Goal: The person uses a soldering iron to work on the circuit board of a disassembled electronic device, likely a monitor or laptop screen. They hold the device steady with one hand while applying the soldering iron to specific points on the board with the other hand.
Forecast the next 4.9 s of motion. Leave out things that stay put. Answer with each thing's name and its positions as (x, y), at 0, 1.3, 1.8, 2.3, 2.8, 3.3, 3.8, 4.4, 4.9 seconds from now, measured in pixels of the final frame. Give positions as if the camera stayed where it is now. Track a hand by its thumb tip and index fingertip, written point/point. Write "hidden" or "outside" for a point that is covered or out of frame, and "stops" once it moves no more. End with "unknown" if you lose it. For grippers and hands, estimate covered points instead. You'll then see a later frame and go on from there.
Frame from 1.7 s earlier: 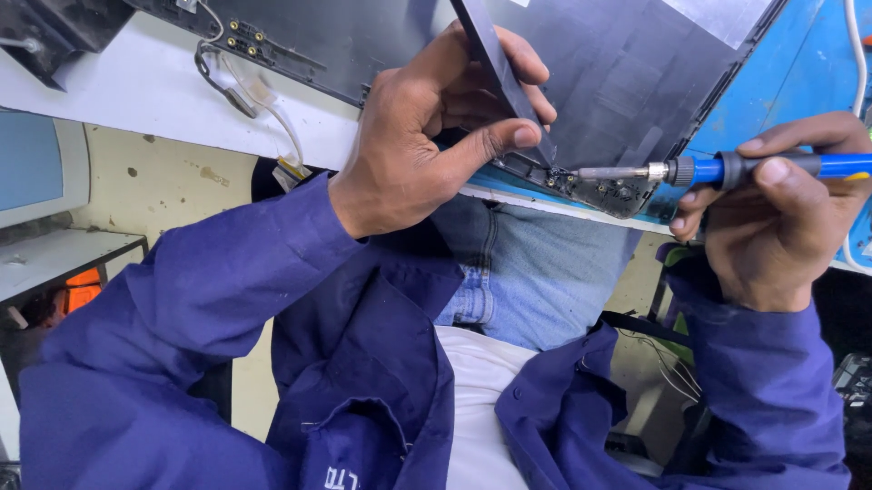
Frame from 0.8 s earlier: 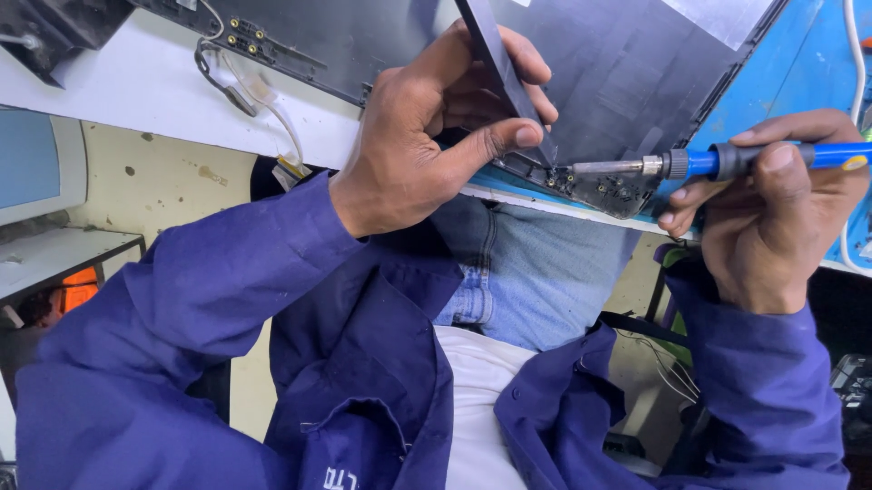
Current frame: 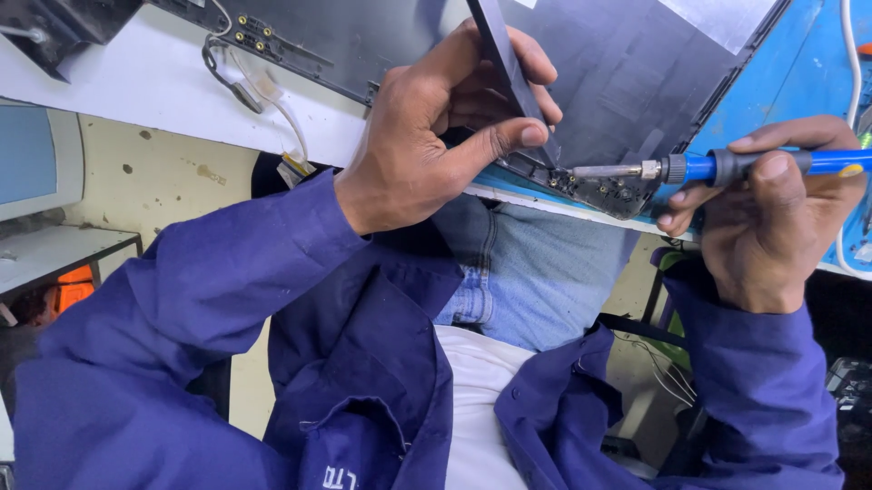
blue soldering iron: (726, 167) (733, 166) (753, 170) (816, 170) (853, 200) (797, 192) (820, 179) (810, 177) (789, 243)
black L-shaped plastic strip: (503, 59) (504, 64) (502, 51) (498, 50) (408, 143) (288, 89) (532, 175) (596, 122) (582, 78)
black laptop screen back cover: (605, 54) (605, 54) (605, 54) (605, 54) (613, 2) outside (438, 44) stops
left hand: (553, 130)/(543, 78) (554, 130)/(545, 78) (548, 123)/(544, 74) (549, 125)/(542, 77) (474, 191)/(455, 151) (375, 131)/(344, 95) (575, 218)/(581, 179) (607, 187)/(644, 154) (601, 164)/(616, 119)
right hand: (759, 154)/(743, 152) (773, 145)/(755, 146) (739, 172)/(738, 153) (840, 171)/(823, 149) (869, 183)/(817, 187) (820, 171)/(766, 184) (858, 152)/(815, 166) (831, 163)/(796, 162) (784, 240)/(786, 220)

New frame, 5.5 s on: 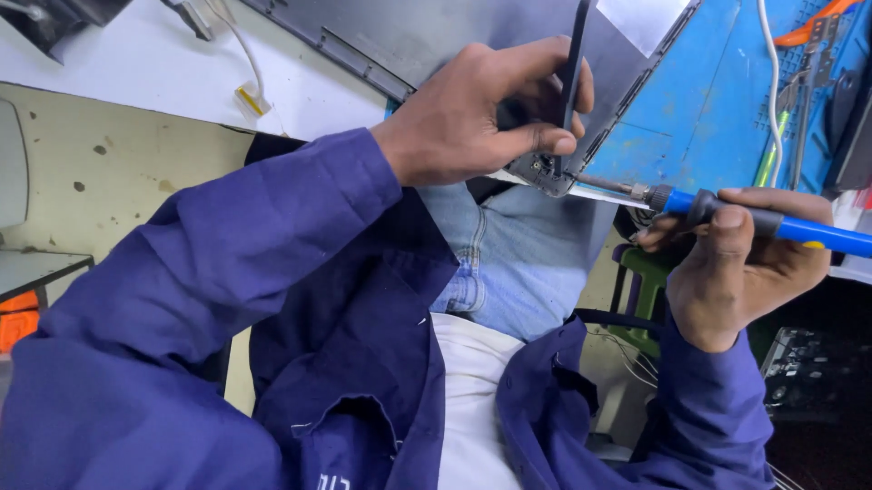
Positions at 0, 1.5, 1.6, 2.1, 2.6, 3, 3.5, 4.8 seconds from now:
blue soldering iron: (729, 214) (715, 223) (718, 223) (727, 224) (718, 225) stops
right hand: (725, 207)/(728, 201) (716, 214)/(711, 206) (716, 213)/(711, 207) (727, 217)/(722, 208) (706, 223)/(712, 209) (707, 221)/(713, 207) (709, 215)/(713, 201) (703, 223)/(707, 206)

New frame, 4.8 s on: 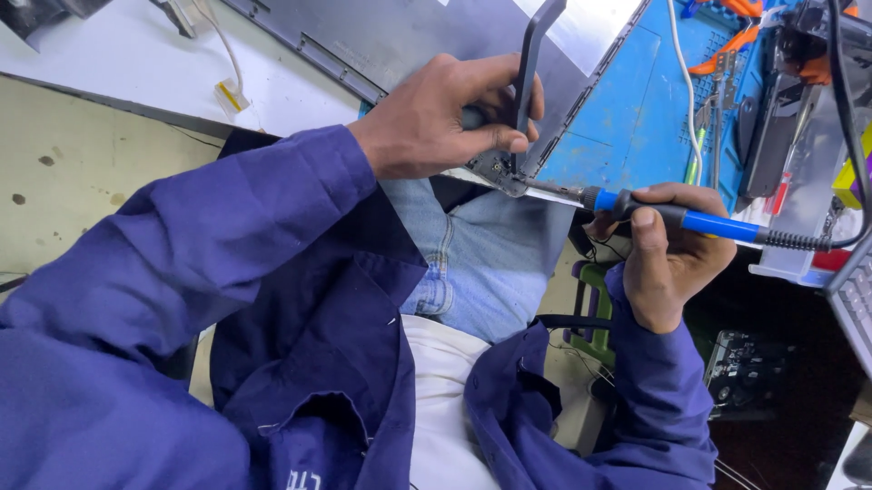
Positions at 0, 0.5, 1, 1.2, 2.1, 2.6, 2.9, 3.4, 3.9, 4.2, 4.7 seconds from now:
blue soldering iron: (650, 212) (649, 211) (650, 213) (649, 212) (666, 170) (666, 173) (661, 173) (657, 173) stops
right hand: (640, 209)/(644, 198) (639, 208)/(645, 197) (640, 208)/(643, 200) (639, 208)/(643, 197) (675, 161)/(660, 161) (671, 165)/(654, 159) (669, 167)/(651, 160) (662, 169)/(647, 159) (658, 169)/(646, 160) stops

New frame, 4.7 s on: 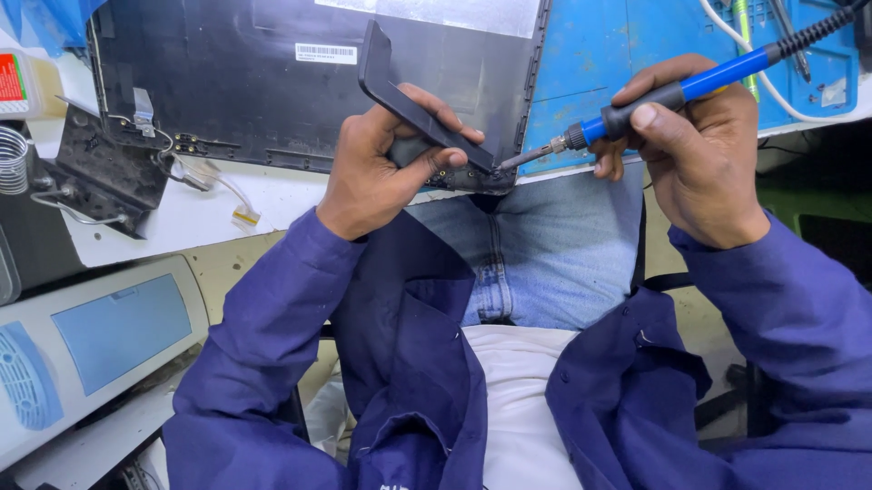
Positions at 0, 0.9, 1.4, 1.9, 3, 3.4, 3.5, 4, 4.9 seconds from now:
black L-shaped plastic strip: (413, 113) (415, 114) (413, 111) (414, 110) (423, 99) stops
right hand: (632, 110)/(624, 100) (631, 117)/(625, 102) (638, 118)/(632, 104) (644, 119)/(637, 104) (636, 125)/(627, 111) (637, 127)/(628, 111) (638, 128)/(628, 111) stops

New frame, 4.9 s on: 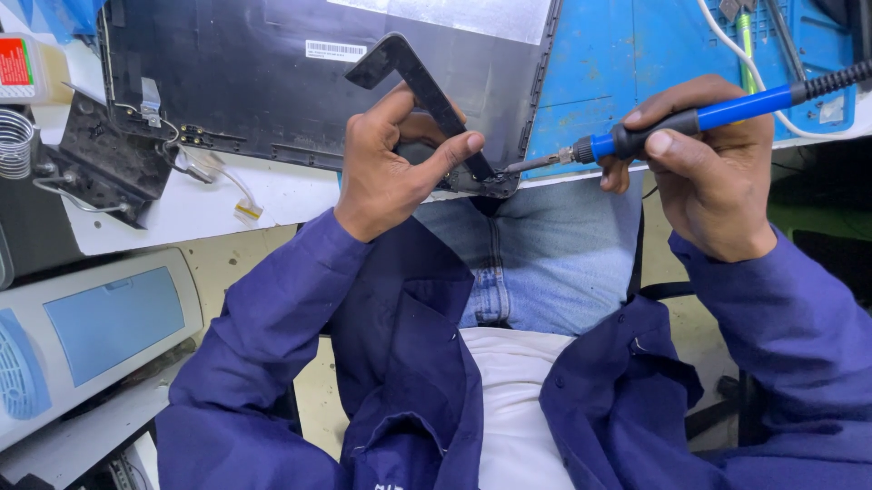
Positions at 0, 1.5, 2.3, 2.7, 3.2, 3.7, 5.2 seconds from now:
black L-shaped plastic strip: (431, 95) (437, 103) (443, 103) (445, 103) (447, 104) (448, 103) (434, 126)
left hand: (483, 137)/(457, 121) (485, 150)/(469, 124) (480, 145)/(478, 116) (480, 145)/(479, 120) (482, 147)/(478, 122) (481, 146)/(480, 122) (483, 156)/(481, 143)

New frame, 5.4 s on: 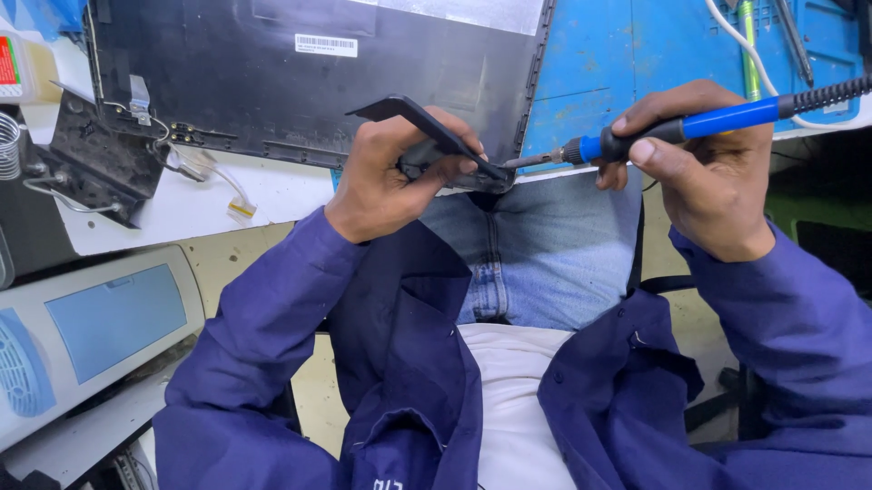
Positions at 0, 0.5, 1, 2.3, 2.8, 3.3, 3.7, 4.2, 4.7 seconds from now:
black L-shaped plastic strip: (432, 127) (433, 130) (430, 125) (420, 114) stops
left hand: (474, 159)/(478, 148) (475, 158)/(479, 149) (472, 154)/(474, 143) (466, 145)/(462, 135) (465, 145)/(461, 135) (460, 146)/(462, 136) (455, 145)/(459, 137) stops

